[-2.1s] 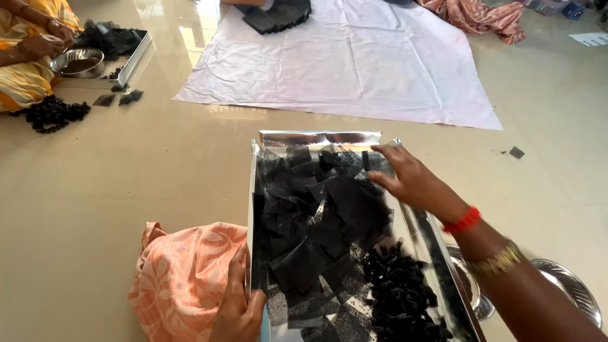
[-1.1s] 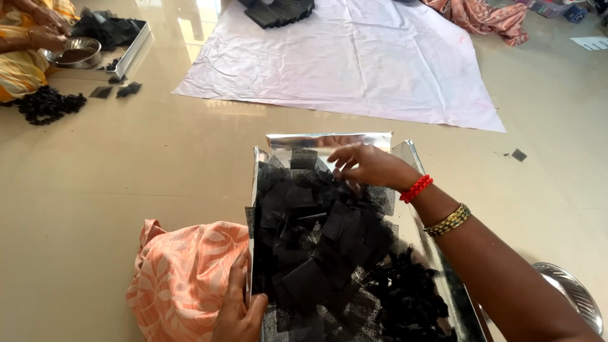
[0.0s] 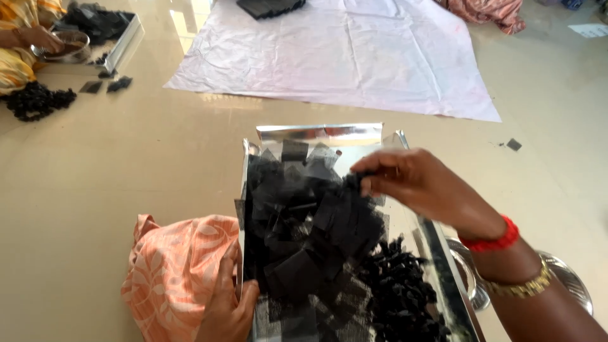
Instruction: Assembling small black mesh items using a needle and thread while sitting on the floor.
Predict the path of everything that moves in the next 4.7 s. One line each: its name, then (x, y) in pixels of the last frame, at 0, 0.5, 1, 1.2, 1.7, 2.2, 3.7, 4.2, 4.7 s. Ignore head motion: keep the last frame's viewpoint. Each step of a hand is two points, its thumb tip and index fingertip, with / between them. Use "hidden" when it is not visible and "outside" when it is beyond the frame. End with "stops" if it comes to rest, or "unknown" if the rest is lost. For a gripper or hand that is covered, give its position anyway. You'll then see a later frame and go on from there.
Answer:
cluster of small black mesh bundles: (355, 181) (350, 312) (349, 325) (348, 325) (349, 332) (353, 332) (356, 329) (356, 338) (362, 339)
left hand: (254, 285)/(238, 247) (344, 341)/(339, 294) (327, 331)/(342, 306) (332, 331)/(340, 310) (333, 331)/(329, 315) (328, 320)/(338, 317) (343, 335)/(346, 333) (337, 322)/(346, 329) (338, 322)/(344, 328)
right hand: (368, 184)/(354, 175) (376, 305)/(363, 306) (380, 338)/(368, 320) outside/(374, 325) outside/(376, 332) (381, 338)/(369, 322) outside/(365, 317) (373, 338)/(359, 326) (375, 333)/(361, 325)

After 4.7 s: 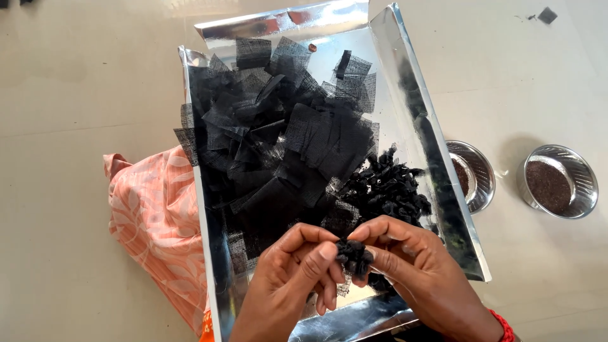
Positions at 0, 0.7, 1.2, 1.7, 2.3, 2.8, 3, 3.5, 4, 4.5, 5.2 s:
cluster of small black mesh bundles: (353, 257) (351, 253) (355, 255) (323, 257) (329, 248) (327, 241) (321, 244) (332, 246) (324, 244) (324, 243) (325, 239)
left hand: (325, 244)/(334, 248) (335, 252)/(339, 246) (347, 265)/(347, 248) (319, 247)/(315, 243) (319, 238)/(319, 248) (317, 231)/(320, 237) (333, 247)/(321, 232) (325, 237)/(324, 244) (308, 237)/(310, 222) (311, 241)/(326, 230) (320, 250)/(316, 239)
right hand: (367, 250)/(352, 243) (365, 254)/(350, 238) (370, 242)/(354, 239) (518, 155)/(508, 146) (487, 285)/(503, 284) (483, 299)/(494, 300) (482, 299)/(492, 298) (483, 299)/(492, 299) stops

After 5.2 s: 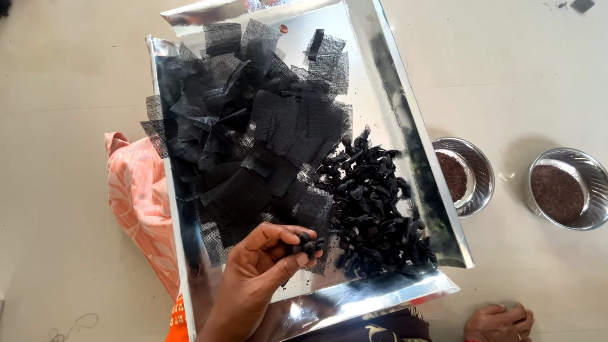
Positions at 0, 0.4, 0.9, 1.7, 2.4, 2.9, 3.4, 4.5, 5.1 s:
cluster of small black mesh bundles: (307, 245) (304, 244) (301, 231) (300, 246) (297, 238) (298, 233) (303, 239) (302, 245) (299, 244)
left hand: (301, 256)/(298, 244) (299, 252)/(307, 237) (287, 244)/(299, 215) (284, 238)/(300, 244) (274, 229)/(293, 241) (277, 228)/(294, 239) (284, 234)/(296, 238) (288, 249)/(297, 229) (291, 249)/(295, 233)

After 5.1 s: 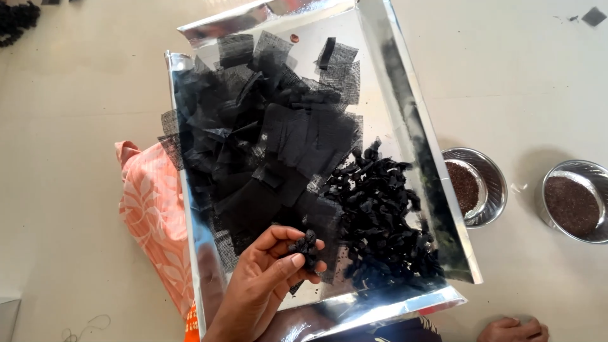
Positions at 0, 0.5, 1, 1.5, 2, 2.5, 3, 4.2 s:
left hand: (298, 255)/(302, 239) (297, 255)/(298, 241) (295, 251)/(305, 233) (294, 252)/(299, 240) (294, 254)/(304, 227) (291, 249)/(301, 235) (305, 271)/(304, 225) (280, 242)/(287, 248)

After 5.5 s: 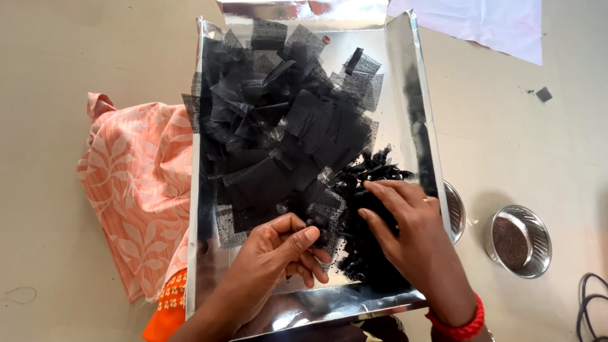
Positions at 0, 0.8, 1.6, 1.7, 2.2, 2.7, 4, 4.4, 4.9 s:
cluster of small black mesh bundles: (318, 228) (321, 223) (318, 229) (318, 229) (321, 232) (320, 236) (335, 240) (330, 241) (330, 239)
single small black mesh bundle: hidden (354, 228) (354, 231) (352, 232) (350, 236) (343, 240) (346, 238) hidden hidden
left hand: (308, 229)/(311, 242) (305, 224)/(313, 240) (299, 218)/(318, 243) (297, 217)/(319, 244) (298, 218)/(322, 244) (297, 217)/(321, 245) (315, 236)/(325, 247) (321, 248)/(321, 240) (316, 248)/(320, 239)
right hand: (364, 214)/(368, 185) (365, 236)/(353, 217) (365, 239)/(350, 219) (360, 239)/(350, 221) (354, 239)/(345, 234) (348, 248)/(340, 239) (352, 244)/(346, 225) (345, 251)/(342, 232) (343, 253)/(344, 227)

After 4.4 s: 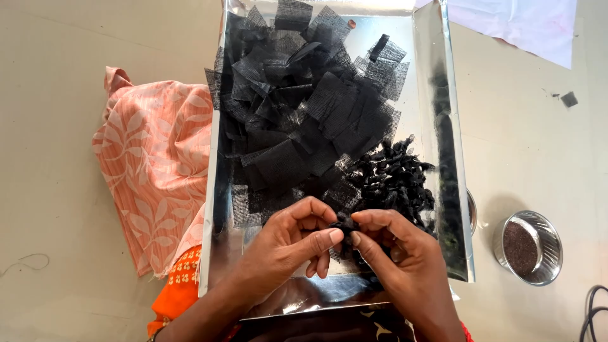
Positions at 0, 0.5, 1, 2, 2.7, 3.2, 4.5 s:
cluster of small black mesh bundles: (344, 229) (343, 227) (343, 227) (339, 228) (338, 226) (328, 223) (311, 206)
left hand: (335, 235)/(335, 227) (329, 234)/(334, 227) (333, 237)/(334, 225) (331, 228)/(332, 226) (329, 226)/(329, 225) (317, 221)/(320, 223) (305, 212)/(307, 211)
right hand: (357, 241)/(356, 221) (355, 242)/(358, 217) (348, 249)/(354, 226) (413, 225)/(409, 208) (430, 212)/(418, 199) (428, 212)/(422, 195) (422, 226)/(416, 209)

